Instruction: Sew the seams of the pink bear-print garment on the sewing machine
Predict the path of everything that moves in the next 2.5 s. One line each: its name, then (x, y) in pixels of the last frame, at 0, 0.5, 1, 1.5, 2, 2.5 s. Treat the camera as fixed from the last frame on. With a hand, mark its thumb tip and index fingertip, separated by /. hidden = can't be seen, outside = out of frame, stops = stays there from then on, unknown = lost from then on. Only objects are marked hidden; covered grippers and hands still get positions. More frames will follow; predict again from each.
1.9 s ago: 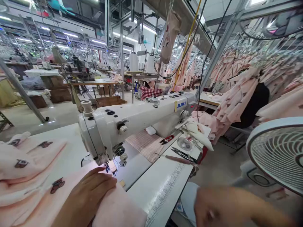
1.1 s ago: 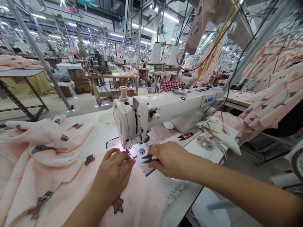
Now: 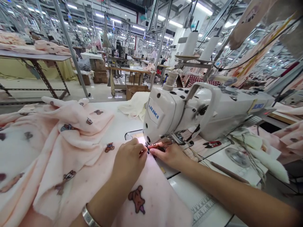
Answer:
pink bear-print garment: (78, 164) (80, 162) (80, 163) (80, 164) (82, 164) (79, 171)
black thread snips: (159, 149) (158, 149) (158, 150) (158, 149) (158, 148) (180, 145)
left hand: (143, 149)/(146, 154) (145, 149)/(147, 153) (145, 149)/(147, 153) (144, 149)/(147, 153) (145, 149)/(148, 152) (144, 168)/(152, 169)
right hand: (150, 149)/(147, 149) (149, 150)/(147, 149) (150, 150)/(147, 149) (150, 150)/(147, 149) (150, 148)/(148, 150) (170, 145)/(168, 141)

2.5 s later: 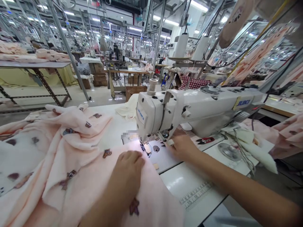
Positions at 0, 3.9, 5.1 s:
pink bear-print garment: (80, 169) (99, 161) (109, 183)
black thread snips: (170, 143) (190, 143) (190, 143)
left hand: (139, 164)/(146, 165) (147, 159)/(147, 161) unknown
right hand: (163, 143)/(162, 140) (179, 202)/(175, 207) (187, 206)/(186, 209)

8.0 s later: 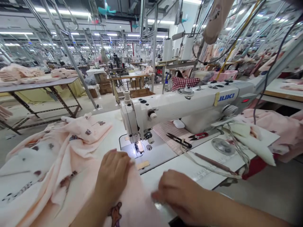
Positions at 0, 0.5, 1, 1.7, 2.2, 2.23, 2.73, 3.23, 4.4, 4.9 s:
pink bear-print garment: (78, 173) (35, 204) (69, 181) (82, 172) (84, 168) (85, 168) (89, 166) (89, 160) (90, 152) (86, 160)
right hand: (162, 199)/(149, 194) (145, 189)/(139, 173) (148, 208)/(144, 179) (131, 199)/(129, 197) outside/(137, 201) outside/(136, 206) (150, 202)/(145, 202) (145, 178)/(143, 178) (115, 199)/(104, 196) (113, 189)/(105, 173)

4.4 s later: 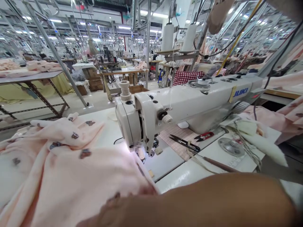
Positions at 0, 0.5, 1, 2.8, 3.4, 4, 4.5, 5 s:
pink bear-print garment: (71, 173) (65, 186) (61, 191) (83, 166) (77, 169) (76, 184) (77, 181) (80, 166)
right hand: outside (109, 226)/(97, 200) (146, 186)/(143, 181) unknown

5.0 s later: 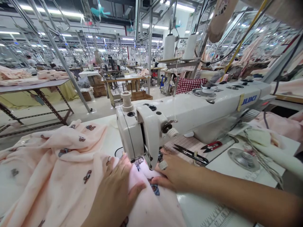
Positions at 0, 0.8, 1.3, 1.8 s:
pink bear-print garment: (78, 180) (69, 197) (68, 202) (68, 200)
left hand: (140, 180)/(134, 168) (142, 178)/(132, 157) (143, 178)/(132, 158) (140, 185)/(133, 162)
right hand: (153, 182)/(154, 173) (153, 177)/(149, 162) unknown

